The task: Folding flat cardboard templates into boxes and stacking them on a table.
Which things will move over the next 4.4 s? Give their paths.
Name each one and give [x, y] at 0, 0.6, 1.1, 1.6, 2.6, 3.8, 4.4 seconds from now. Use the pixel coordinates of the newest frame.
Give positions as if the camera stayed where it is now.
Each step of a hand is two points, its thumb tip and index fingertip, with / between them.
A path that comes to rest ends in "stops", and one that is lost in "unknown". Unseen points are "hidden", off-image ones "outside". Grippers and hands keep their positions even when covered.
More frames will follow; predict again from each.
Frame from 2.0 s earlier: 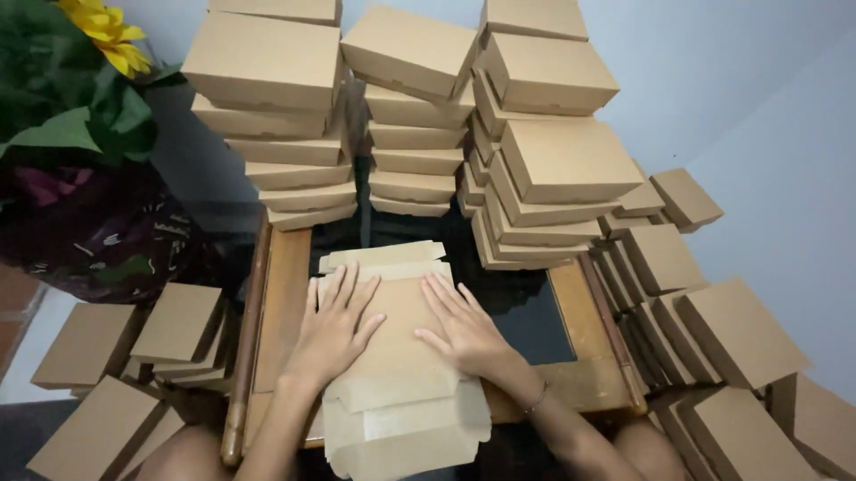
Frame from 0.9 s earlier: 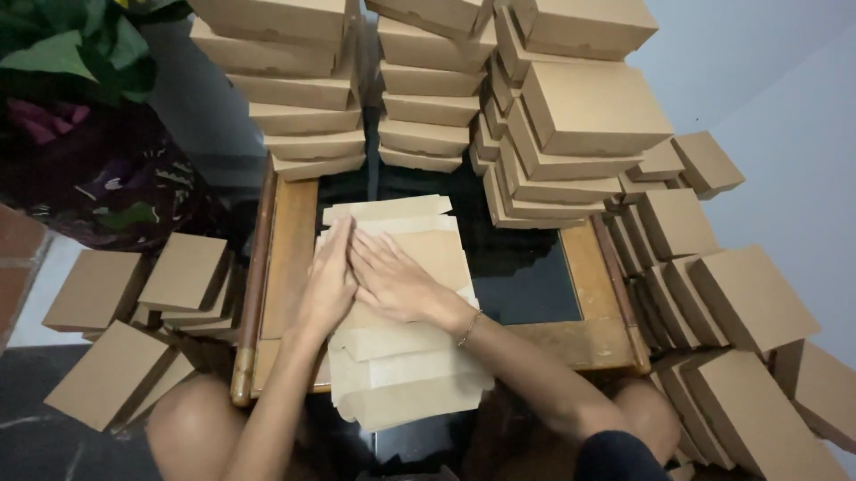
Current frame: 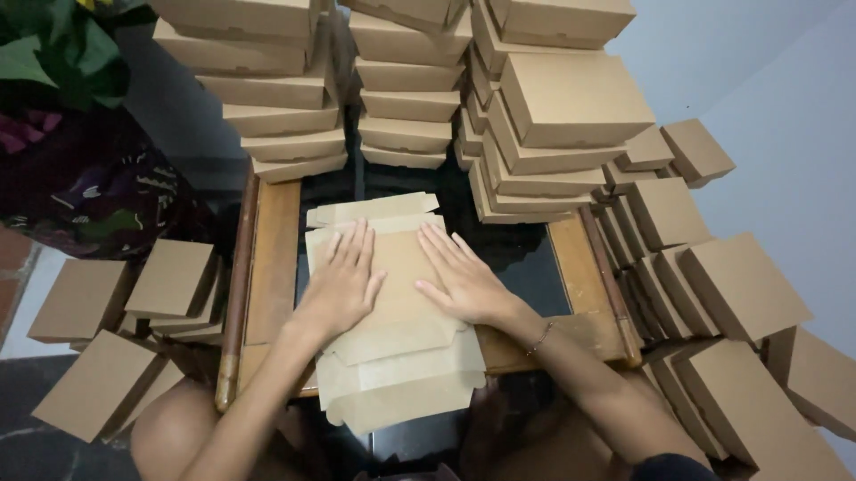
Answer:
flat brown cardboard box template: [391, 290] [386, 286] [388, 286] [387, 290] [388, 284] [390, 272] [364, 231]
left hand: [388, 272]/[374, 232] [460, 264]/[437, 207] [485, 298]/[494, 212] [455, 287]/[470, 228] [364, 242]/[358, 188] [343, 262]/[359, 217] [309, 179]/[312, 181]
right hand: [415, 287]/[416, 235] [411, 288]/[433, 223] [419, 287]/[429, 236] [410, 292]/[433, 226] [422, 276]/[441, 225] [454, 256]/[459, 222] [403, 294]/[405, 259]

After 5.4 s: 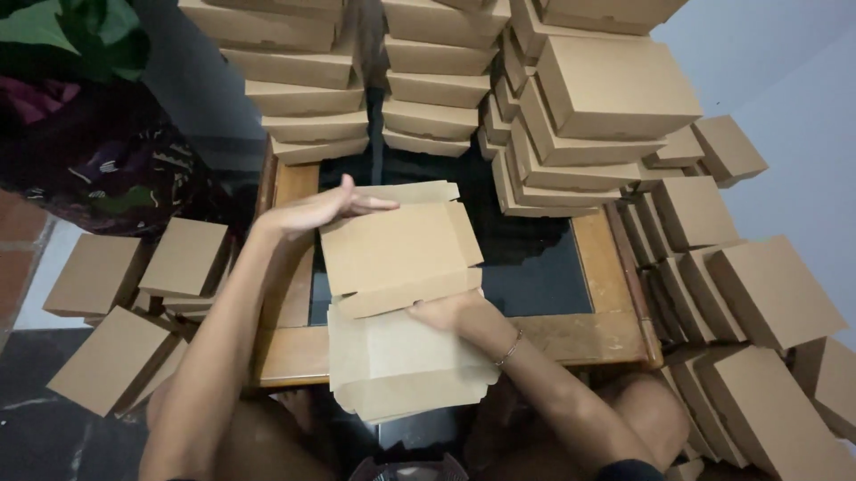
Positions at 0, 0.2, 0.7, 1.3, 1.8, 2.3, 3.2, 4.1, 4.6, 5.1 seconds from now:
flat brown cardboard box template: [401, 257] [403, 259] [406, 264] [407, 269] [407, 275] [413, 282] [416, 276] stops
left hand: [350, 165]/[395, 204] [392, 193]/[405, 214] [437, 215]/[446, 214] [432, 233]/[453, 211] [433, 239]/[452, 214] [438, 248]/[456, 217] [437, 242]/[443, 230] [426, 224]/[435, 209] [430, 226]/[432, 211] [421, 227]/[427, 210]
right hand: [399, 296]/[402, 271] [400, 295]/[402, 269] [438, 292]/[436, 270] [406, 300]/[404, 271] [399, 311]/[398, 278] [444, 350]/[448, 348] [416, 254]/[424, 203] [420, 247]/[422, 200] [426, 247]/[428, 205] [432, 244]/[430, 204]

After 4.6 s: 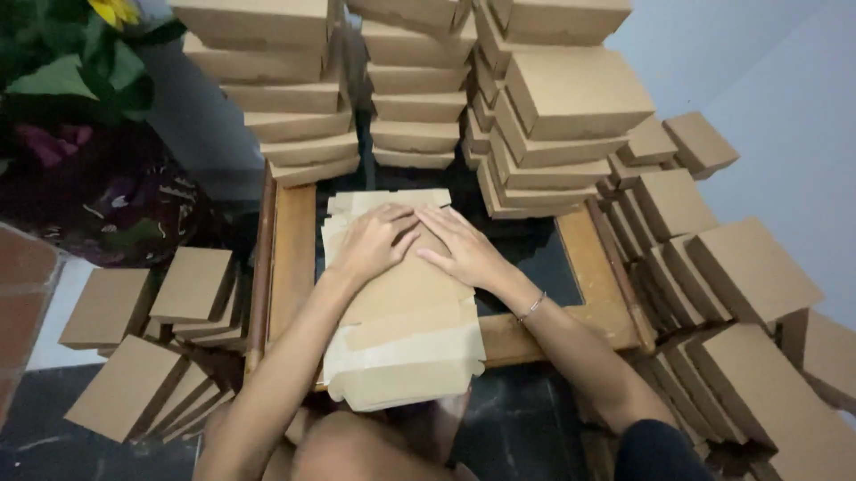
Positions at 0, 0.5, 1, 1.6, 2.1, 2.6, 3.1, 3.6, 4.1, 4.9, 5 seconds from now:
left hand: [419, 234]/[421, 220] [410, 235]/[416, 219] [407, 241]/[409, 226] [406, 252]/[411, 228] [400, 257]/[401, 220] [394, 262]/[388, 198] [395, 272]/[389, 203] [402, 269]/[395, 217] [404, 265]/[395, 212] [401, 274]/[394, 218] [405, 283]/[396, 223]
right hand: [416, 253]/[416, 214] [422, 250]/[418, 213] [434, 251]/[428, 218] [441, 252]/[438, 218] [429, 265]/[427, 220] [391, 254]/[372, 224] [379, 274]/[363, 233] [404, 270]/[394, 225] [411, 273]/[417, 223] [387, 284]/[380, 231] [406, 279]/[397, 228]

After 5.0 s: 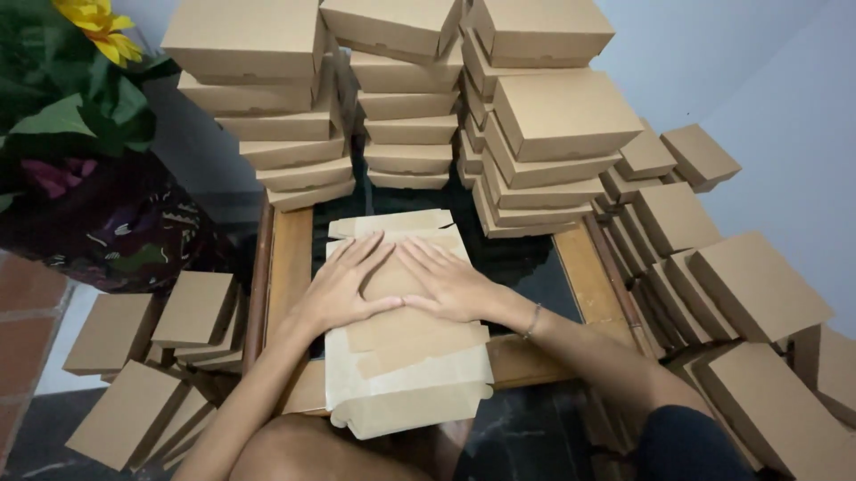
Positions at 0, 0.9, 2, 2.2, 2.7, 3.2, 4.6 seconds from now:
flat brown cardboard box template: [409, 302] [406, 305] [399, 274] [388, 256] [381, 212] [374, 337] [407, 329]
left hand: [403, 307]/[393, 247] [399, 353]/[405, 258] [332, 239]/[345, 236] [330, 234]/[333, 226] [302, 230]/[314, 228] [292, 224]/[348, 230] [355, 255]/[362, 230]
right hand: [404, 302]/[395, 252] [434, 253]/[417, 237] [469, 218]/[444, 211] [484, 217]/[454, 200] [437, 245]/[426, 236] [437, 240]/[427, 234] [436, 247]/[432, 222]

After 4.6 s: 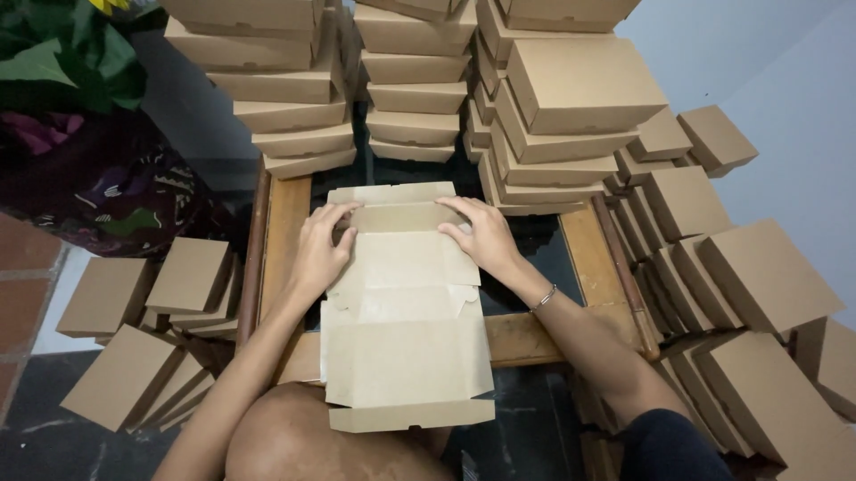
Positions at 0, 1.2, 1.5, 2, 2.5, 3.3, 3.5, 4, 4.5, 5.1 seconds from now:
left hand: [354, 232]/[363, 207] [348, 237]/[372, 230] [383, 251]/[386, 228] [384, 251]/[391, 228] [439, 306]/[433, 238] [434, 303]/[441, 257] [434, 305]/[437, 270] [428, 304]/[420, 288] [428, 301]/[419, 284] [429, 302]/[429, 272]
right hand: [439, 227]/[436, 201] [455, 231]/[435, 231] [444, 241]/[426, 232] [429, 254]/[431, 241] [429, 249]/[430, 225] [435, 265]/[426, 229] [421, 255]/[407, 228] [385, 270]/[392, 232] [355, 263]/[358, 229] [363, 261]/[363, 230]

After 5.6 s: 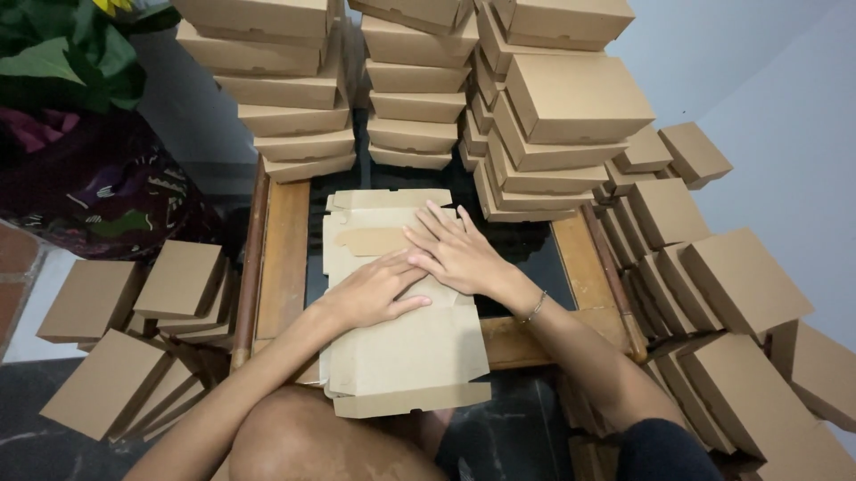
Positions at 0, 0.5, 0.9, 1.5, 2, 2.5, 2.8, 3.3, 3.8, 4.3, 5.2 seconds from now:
flat brown cardboard box template: [403, 318] [403, 319] [402, 317] [405, 315] [404, 316] [403, 315] [402, 318] [401, 314] [402, 313] [414, 305] [446, 286]
left hand: [432, 303]/[435, 271] [433, 305]/[435, 269] [431, 304]/[439, 264] [430, 304]/[436, 267] [425, 306]/[428, 278] [426, 304]/[427, 284] [423, 299]/[427, 278] [394, 268]/[393, 238] [376, 241]/[384, 229] [340, 212]/[347, 207] [364, 246]/[356, 234]
right hand: [408, 261]/[404, 232] [427, 264]/[424, 231] [444, 272]/[443, 235] [432, 268]/[429, 230] [380, 252]/[376, 239] [375, 253]/[362, 235] [399, 258]/[386, 233] [419, 253]/[425, 230] [433, 237]/[438, 210] [453, 270]/[458, 234] [467, 233]/[465, 206]

